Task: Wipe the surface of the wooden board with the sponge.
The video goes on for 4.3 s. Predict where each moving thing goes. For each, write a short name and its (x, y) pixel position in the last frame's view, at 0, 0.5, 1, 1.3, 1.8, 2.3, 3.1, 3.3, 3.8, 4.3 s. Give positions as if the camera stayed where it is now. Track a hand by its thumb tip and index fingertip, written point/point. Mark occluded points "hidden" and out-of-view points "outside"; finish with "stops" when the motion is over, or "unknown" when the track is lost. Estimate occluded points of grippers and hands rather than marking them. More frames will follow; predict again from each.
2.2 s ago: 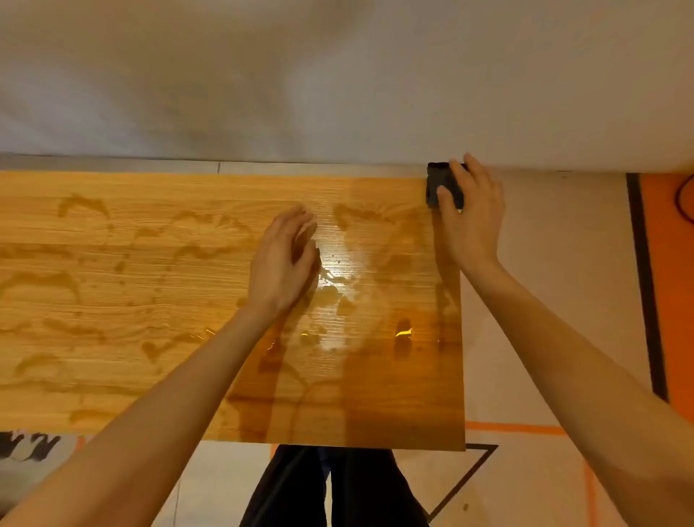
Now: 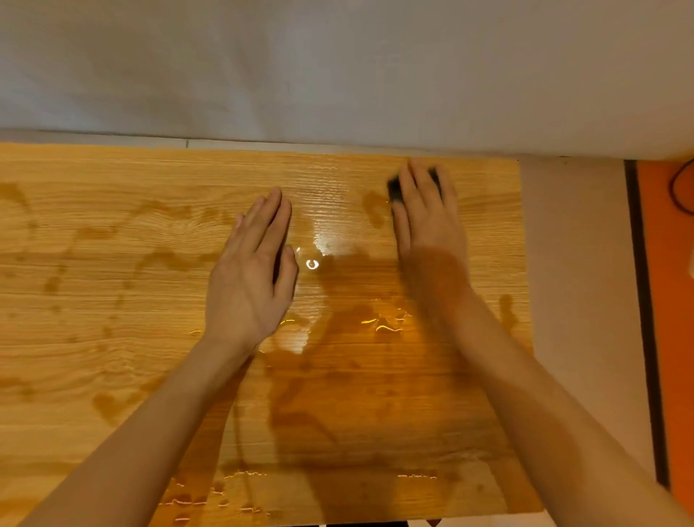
dark gray sponge: (413, 189) (364, 159) (334, 152) (329, 240) (326, 256) (352, 271) (504, 326) (348, 308) (364, 330) (390, 351)
left hand: (288, 242)/(280, 199) (284, 242)/(279, 197) (284, 241)/(278, 198) (279, 241)/(278, 199) (262, 301)/(257, 255) (260, 300)/(256, 254) (259, 300)/(253, 257) (260, 301)/(254, 256) (258, 300)/(254, 256) (244, 361)/(239, 310)
right hand: (401, 207)/(406, 169) (355, 179)/(359, 142) (320, 166)/(330, 130) (317, 260)/(322, 222) (316, 275)/(329, 230) (340, 294)/(351, 251) (486, 331)/(515, 301) (429, 338)/(447, 307) (345, 349)/(366, 305) (367, 364)/(397, 328)

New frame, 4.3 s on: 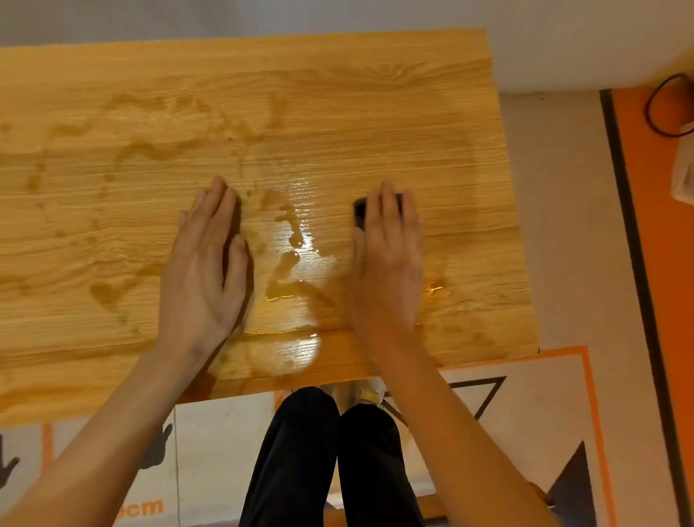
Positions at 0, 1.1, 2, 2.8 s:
dark gray sponge: (377, 213) (315, 215) (367, 222) (442, 243)
left hand: (234, 232)/(224, 188) (237, 257)/(221, 212) (237, 258)/(224, 213) (245, 290)/(231, 244)
right hand: (357, 234)/(381, 184) (317, 239)/(317, 196) (362, 245)/(366, 209) (433, 258)/(438, 223)

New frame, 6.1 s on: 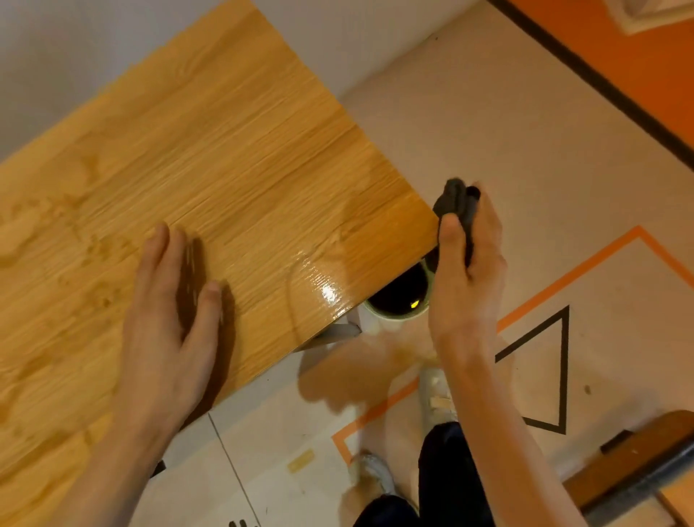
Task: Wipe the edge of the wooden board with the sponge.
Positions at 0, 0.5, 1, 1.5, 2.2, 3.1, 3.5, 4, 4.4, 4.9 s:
dark gray sponge: (457, 212) (425, 177) (414, 167) (395, 153) (331, 89) (328, 66) (257, 6) outside outside (78, 108)
left hand: (207, 277)/(168, 228) (270, 204)/(229, 162) (272, 218)/(235, 159) (280, 207)/(233, 162) (234, 141)/(194, 105) (207, 125)/(161, 105) (204, 113)/(159, 100) (206, 115)/(159, 97) (97, 127)/(60, 113) (65, 159)/(24, 145)
right hand: (453, 216)/(470, 185) (419, 176)/(397, 156) (408, 171)/(389, 142) (388, 149)/(374, 120) (324, 86)/(325, 66) (322, 73)/(304, 56) (254, 2)/outside outside outside/(199, 11) (48, 93)/(85, 111)

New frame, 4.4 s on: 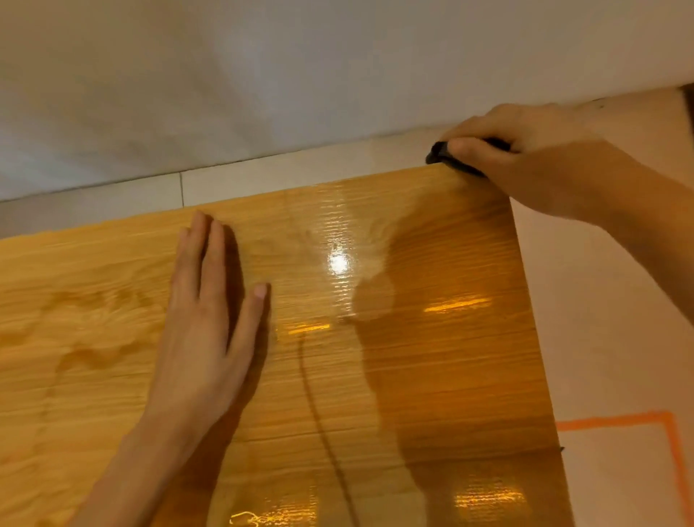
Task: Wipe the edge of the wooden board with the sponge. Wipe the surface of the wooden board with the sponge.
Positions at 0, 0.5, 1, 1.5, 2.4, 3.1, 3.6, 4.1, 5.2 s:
dark gray sponge: (461, 155) (231, 191) (214, 199) (118, 219) (181, 217) (195, 226) (163, 227) (125, 261) (56, 360)
left hand: (260, 285)/(215, 220) (201, 280)/(156, 227) (197, 284)/(154, 229) (6, 353)/outside (16, 353)/outside (8, 352)/outside (10, 350)/outside (7, 349)/outside (12, 347)/outside
right hand: (451, 134)/(433, 152) (208, 175)/(234, 187) (190, 189)/(196, 164) (108, 199)/(140, 231) (156, 209)/(176, 196) (180, 238)/(197, 203) (150, 243)/(162, 201) (122, 284)/(120, 244) (48, 387)/(55, 343)

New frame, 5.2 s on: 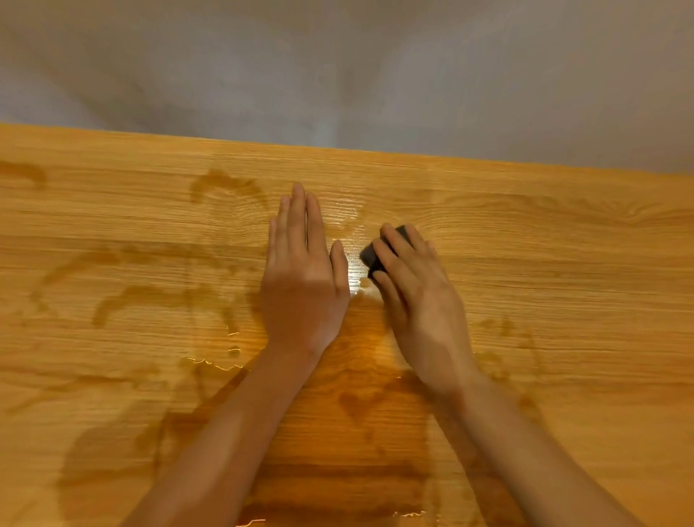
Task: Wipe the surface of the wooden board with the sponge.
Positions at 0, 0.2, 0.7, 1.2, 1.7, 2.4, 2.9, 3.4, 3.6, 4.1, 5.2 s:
dark gray sponge: (385, 251) (375, 151) (509, 245) (461, 265) (408, 287) (575, 342) (477, 356) (421, 379) (603, 402) (528, 421) (430, 366)
left hand: (327, 236)/(303, 195) (328, 234)/(302, 192) (338, 323)/(324, 269) (332, 343)/(320, 290) (330, 341)/(315, 288) (335, 344)/(319, 290) (333, 342)/(315, 291) (337, 423)/(320, 368) stops
right hand: (378, 272)/(377, 238) (372, 160)/(370, 139) (505, 252)/(514, 224) (457, 282)/(467, 252) (403, 307)/(412, 276) (574, 355)/(583, 327) (477, 380)/(470, 345) (425, 406)/(424, 364) (601, 412)/(611, 381) (525, 441)/(519, 400) (424, 383)/(416, 358)

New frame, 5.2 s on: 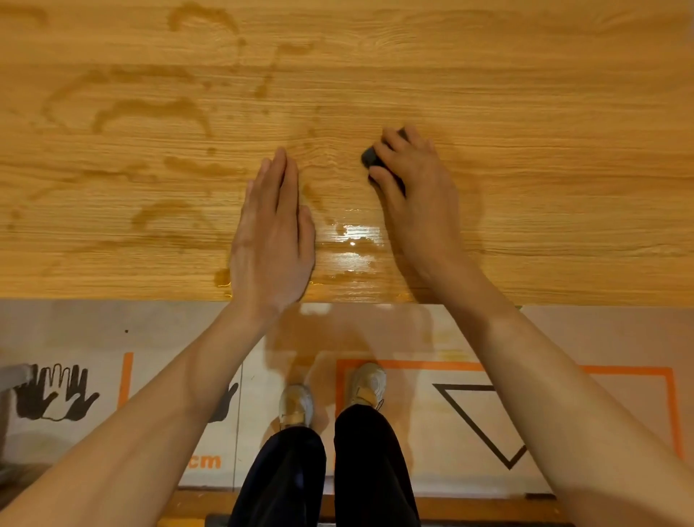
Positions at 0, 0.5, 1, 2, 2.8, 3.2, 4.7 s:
dark gray sponge: (385, 156) (352, 169) (347, 213) (385, 279) (451, 291) (309, 290) (288, 278)
left hand: (299, 201)/(283, 159) (300, 201)/(285, 158) (294, 203)/(284, 157) (272, 212)/(270, 169) (274, 215)/(273, 166) (158, 203)/(162, 159) (143, 202)/(142, 158)
right hand: (379, 169)/(374, 155) (343, 183)/(342, 178) (344, 231)/(344, 203) (384, 301)/(392, 267) (448, 309)/(457, 272) (306, 312)/(313, 272) (282, 291)/(293, 260)

